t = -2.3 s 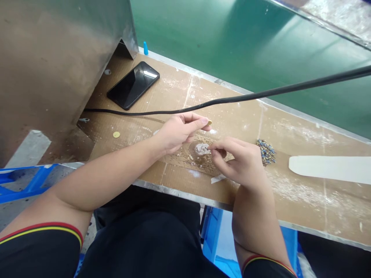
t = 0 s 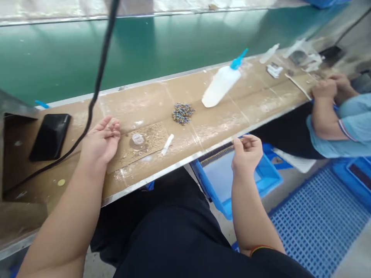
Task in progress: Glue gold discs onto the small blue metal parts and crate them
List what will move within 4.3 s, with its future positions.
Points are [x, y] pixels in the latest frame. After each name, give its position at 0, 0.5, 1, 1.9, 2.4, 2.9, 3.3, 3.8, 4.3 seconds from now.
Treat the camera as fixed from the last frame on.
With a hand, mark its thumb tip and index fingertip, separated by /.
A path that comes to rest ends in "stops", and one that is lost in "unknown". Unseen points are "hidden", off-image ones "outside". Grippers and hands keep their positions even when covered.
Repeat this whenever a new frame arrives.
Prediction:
handful of gold discs: hidden hidden [133, 125] [123, 131] [115, 136] hidden hidden hidden hidden
small blue metal part: hidden hidden hidden hidden hidden hidden hidden [154, 116] [140, 123]
left hand: [116, 134]/[110, 118] [125, 125]/[115, 115] [136, 128]/[132, 119] [129, 131]/[122, 115] [113, 122]/[121, 118] [113, 123]/[121, 117] [116, 121]/[120, 120] [117, 123]/[121, 122] [125, 128]/[120, 123]
right hand: [232, 138]/[239, 140] [210, 163]/[213, 166] [205, 169]/[207, 171] [207, 168]/[209, 171] [216, 138]/[213, 141] [178, 111]/[173, 113] [169, 115]/[163, 117] [156, 116]/[156, 118] [139, 124]/[137, 124]

